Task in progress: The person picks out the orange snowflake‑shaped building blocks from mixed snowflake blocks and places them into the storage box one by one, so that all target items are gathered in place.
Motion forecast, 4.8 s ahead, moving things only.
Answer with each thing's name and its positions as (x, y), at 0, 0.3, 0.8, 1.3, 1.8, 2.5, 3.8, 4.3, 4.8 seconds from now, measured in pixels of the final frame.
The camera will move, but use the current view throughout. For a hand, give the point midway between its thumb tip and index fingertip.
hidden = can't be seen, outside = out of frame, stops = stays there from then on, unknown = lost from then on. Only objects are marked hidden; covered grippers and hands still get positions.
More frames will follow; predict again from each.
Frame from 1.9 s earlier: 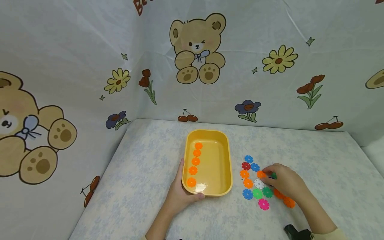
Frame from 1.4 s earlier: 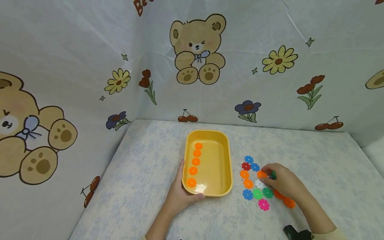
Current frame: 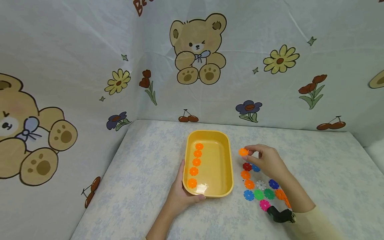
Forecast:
orange snowflake block: (244, 152) (222, 146) (209, 147) stops
orange snowflake block: (245, 175) (245, 175) (245, 175) (245, 175) (245, 175) (244, 175) (243, 176) (246, 176) (239, 153)
right hand: (246, 155) (225, 148) (211, 150) (215, 150) (220, 143) (248, 177) (246, 176) (245, 176) (239, 155)

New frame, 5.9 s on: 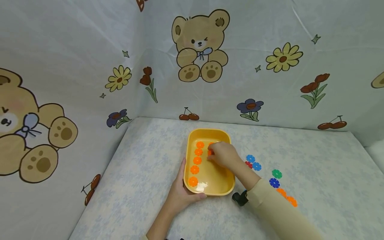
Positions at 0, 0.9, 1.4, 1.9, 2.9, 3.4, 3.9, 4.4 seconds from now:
orange snowflake block: (250, 184) (250, 184) (250, 184) (250, 184) (251, 184) (253, 185) (247, 168) (215, 161)
right hand: (211, 157) (212, 158) (230, 149) (250, 185) (253, 186) (254, 189) (251, 171) (217, 165)

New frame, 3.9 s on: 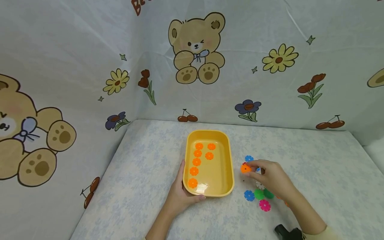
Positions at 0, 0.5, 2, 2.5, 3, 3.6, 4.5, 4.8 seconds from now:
orange snowflake block: (245, 169) (213, 162) (208, 164) stops
right hand: (249, 172) (215, 166) (214, 161) (262, 178) (280, 196) (283, 197) (283, 198) (282, 201)

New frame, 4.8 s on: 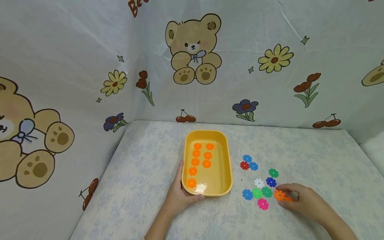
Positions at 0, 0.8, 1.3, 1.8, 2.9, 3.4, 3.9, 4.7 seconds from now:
orange snowflake block: (280, 195) (272, 189) (231, 172) (206, 172) stops
right hand: (280, 199) (273, 193) (234, 176) (208, 177) (211, 176) (248, 179) (285, 202) (291, 206)

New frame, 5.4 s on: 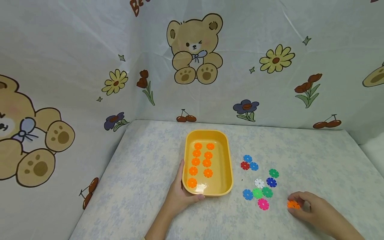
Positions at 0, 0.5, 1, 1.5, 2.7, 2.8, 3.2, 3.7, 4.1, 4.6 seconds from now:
orange snowflake block: (293, 205) (293, 206) (284, 192) (244, 175) (210, 186) stops
right hand: (290, 208) (289, 209) (280, 195) (245, 178) (212, 190) (213, 190) (214, 190) (214, 190) (213, 189) (210, 178)

